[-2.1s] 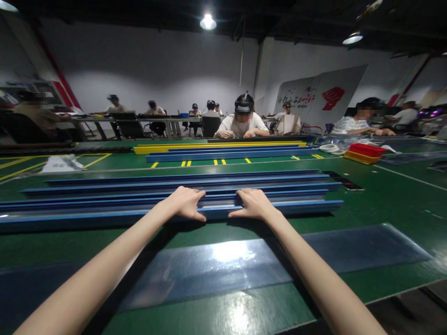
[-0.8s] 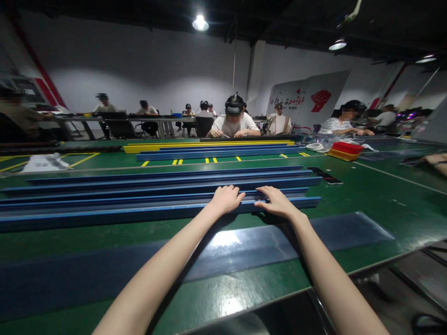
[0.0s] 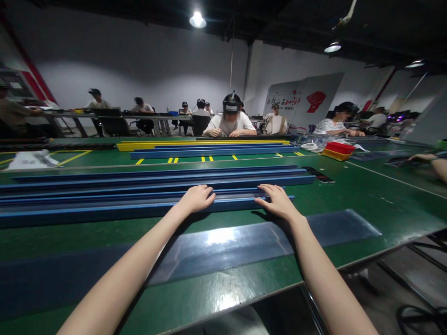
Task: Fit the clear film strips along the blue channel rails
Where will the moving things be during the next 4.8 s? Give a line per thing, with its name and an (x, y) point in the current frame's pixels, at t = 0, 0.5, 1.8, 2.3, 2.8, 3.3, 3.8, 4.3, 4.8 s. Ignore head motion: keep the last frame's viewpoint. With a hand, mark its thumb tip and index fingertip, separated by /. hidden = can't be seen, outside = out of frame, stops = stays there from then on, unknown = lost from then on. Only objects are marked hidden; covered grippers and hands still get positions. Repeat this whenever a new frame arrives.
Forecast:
long blue channel rail: (155, 207) (147, 208) (126, 209) (116, 209) (113, 208) (107, 208) (105, 209) (110, 210) (111, 210)
left hand: (215, 194)/(212, 194) (209, 195)/(206, 193) (218, 194)/(214, 195) (203, 193)/(202, 193) (197, 193)/(194, 194) (202, 193)/(199, 193) (203, 192)/(202, 191) (209, 229)/(206, 226) (204, 245)/(204, 236)
right hand: (256, 199)/(257, 188) (257, 200)/(261, 188) (234, 204)/(237, 189) (229, 203)/(233, 189) (218, 205)/(226, 194) (219, 203)/(224, 190) (223, 203)/(224, 188) (230, 201)/(229, 187) (235, 202)/(238, 204)

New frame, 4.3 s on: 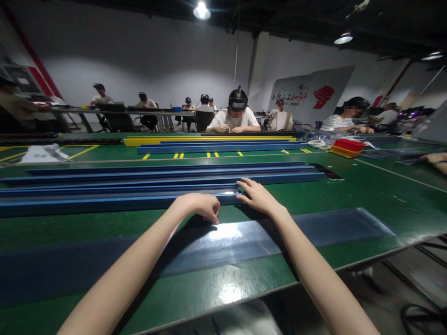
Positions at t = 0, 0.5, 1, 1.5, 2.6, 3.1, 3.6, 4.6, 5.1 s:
clear film strip: (202, 248) (202, 247) (202, 246) (201, 228) (200, 198) (199, 197) (195, 196) (187, 196) (183, 195)
left hand: (218, 223)/(214, 220) (213, 239)/(212, 230) (213, 234)/(213, 228) (213, 216)/(212, 217) (214, 180)/(214, 183) (220, 187)/(219, 189) (223, 193)/(222, 186) (223, 194)/(222, 184) (222, 193)/(220, 183)
right hand: (238, 196)/(236, 183) (243, 197)/(246, 199) (240, 200)/(242, 199) (241, 190)/(244, 190) (227, 198)/(225, 186) (230, 193)/(229, 184) (233, 191)/(232, 183) (232, 191)/(232, 183) (228, 191)/(228, 184)

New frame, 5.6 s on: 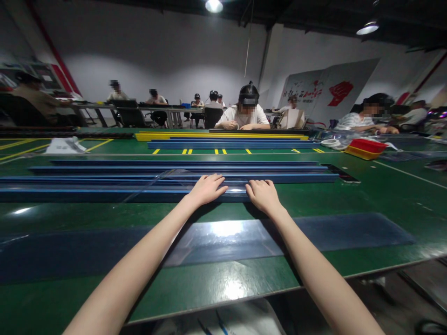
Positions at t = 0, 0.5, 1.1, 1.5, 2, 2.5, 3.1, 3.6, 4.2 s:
clear film strip: (185, 189) (181, 189) (177, 189) (174, 189) (170, 190) (167, 190) stops
right hand: (247, 185)/(249, 187) (238, 187)/(237, 182) (236, 188)/(235, 181) (241, 186)/(240, 183) (236, 190)/(236, 183) (244, 184)/(243, 186) (236, 198)/(242, 184) (241, 200)/(242, 184) (242, 204)/(243, 187)

